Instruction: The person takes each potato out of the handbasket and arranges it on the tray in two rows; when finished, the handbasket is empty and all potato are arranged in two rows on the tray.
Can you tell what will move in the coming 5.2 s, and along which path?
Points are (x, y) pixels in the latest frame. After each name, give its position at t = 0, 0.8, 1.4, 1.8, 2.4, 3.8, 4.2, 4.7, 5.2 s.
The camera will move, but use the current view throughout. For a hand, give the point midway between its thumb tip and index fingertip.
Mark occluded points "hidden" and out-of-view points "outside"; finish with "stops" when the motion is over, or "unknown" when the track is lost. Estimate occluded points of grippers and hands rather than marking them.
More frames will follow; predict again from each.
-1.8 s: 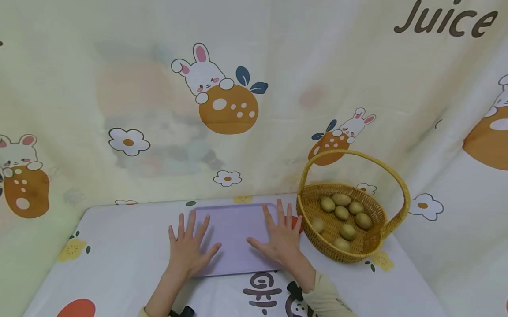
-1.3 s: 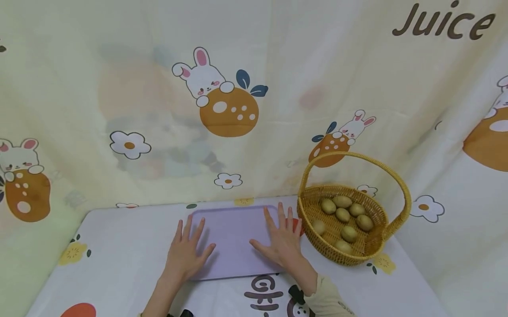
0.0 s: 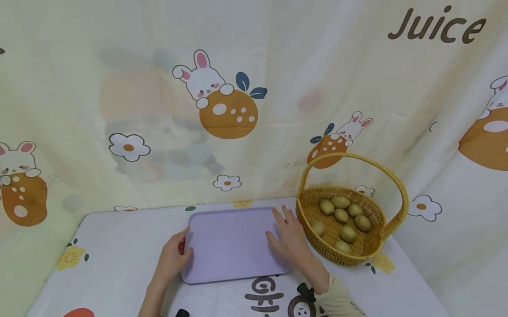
yellow-brown potato: (318, 228) hidden hidden (317, 223) (316, 221) (316, 214) (314, 210) (308, 207) (293, 201)
right hand: (279, 218) (317, 203) (322, 216) (322, 218) (321, 218) (325, 209) (324, 206) (318, 203) (302, 198)

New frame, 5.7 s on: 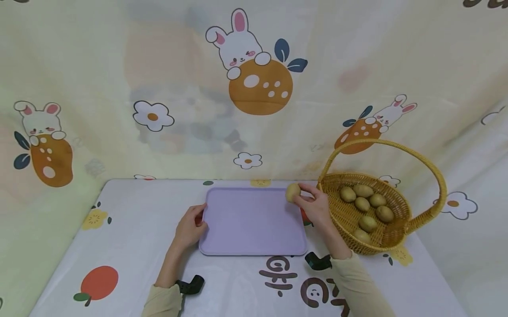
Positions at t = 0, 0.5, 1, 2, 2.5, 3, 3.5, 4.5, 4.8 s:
yellow-brown potato: (293, 192) (278, 195) (261, 197) (233, 205) (230, 204) stops
right hand: (303, 190) (288, 191) (272, 194) (244, 201) (240, 199) (238, 200) (247, 197) (286, 193) (307, 193)

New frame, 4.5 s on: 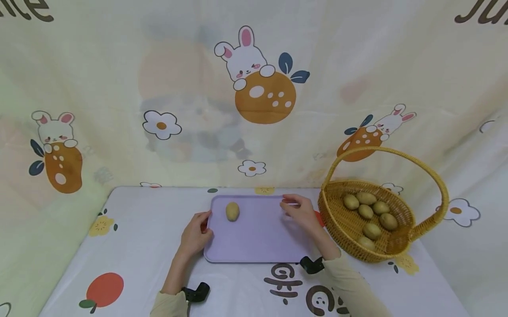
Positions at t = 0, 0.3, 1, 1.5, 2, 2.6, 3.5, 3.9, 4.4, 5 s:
yellow-brown potato: (366, 243) (366, 243) (366, 243) (366, 243) (363, 240) (359, 235) (344, 206) (334, 202) (311, 200) (280, 205)
right hand: (289, 199) (310, 199) (358, 211) (366, 227) (365, 232) (361, 227) (354, 197) (345, 194) (322, 192) (291, 197)

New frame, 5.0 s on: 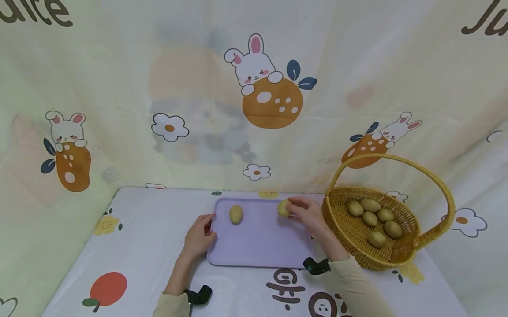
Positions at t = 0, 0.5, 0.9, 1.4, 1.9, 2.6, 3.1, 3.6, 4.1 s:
yellow-brown potato: (284, 209) (262, 213) (253, 216) stops
right hand: (295, 201) (273, 206) (263, 209) (260, 208) (263, 206) (285, 201) (301, 204) (320, 202) (347, 200)

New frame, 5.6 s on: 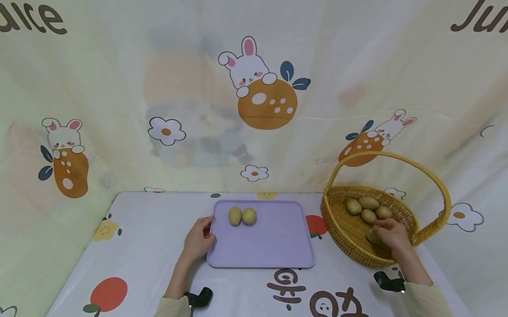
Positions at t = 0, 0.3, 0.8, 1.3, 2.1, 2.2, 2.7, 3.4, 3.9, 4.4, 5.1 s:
yellow-brown potato: (374, 236) (367, 231) (361, 228) (354, 221) (330, 203) (327, 203) (310, 202) (300, 205) (295, 206) (282, 210) (264, 217)
right hand: (379, 223) (373, 223) (369, 222) (361, 214) (338, 197) (334, 196) (319, 197) (309, 200) (304, 202) (291, 206) (274, 213)

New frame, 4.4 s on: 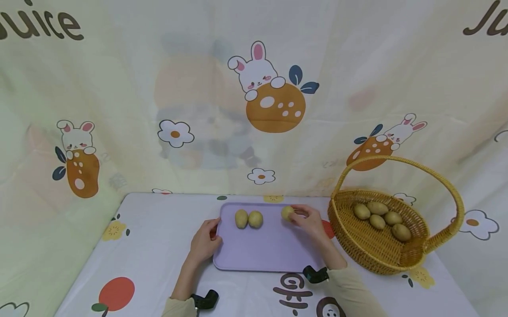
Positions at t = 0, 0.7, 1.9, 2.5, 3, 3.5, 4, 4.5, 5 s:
yellow-brown potato: (288, 213) (270, 220) stops
right hand: (298, 209) (280, 216) (283, 215) (283, 214) (292, 210) (310, 204) (334, 196) (365, 204) (383, 213)

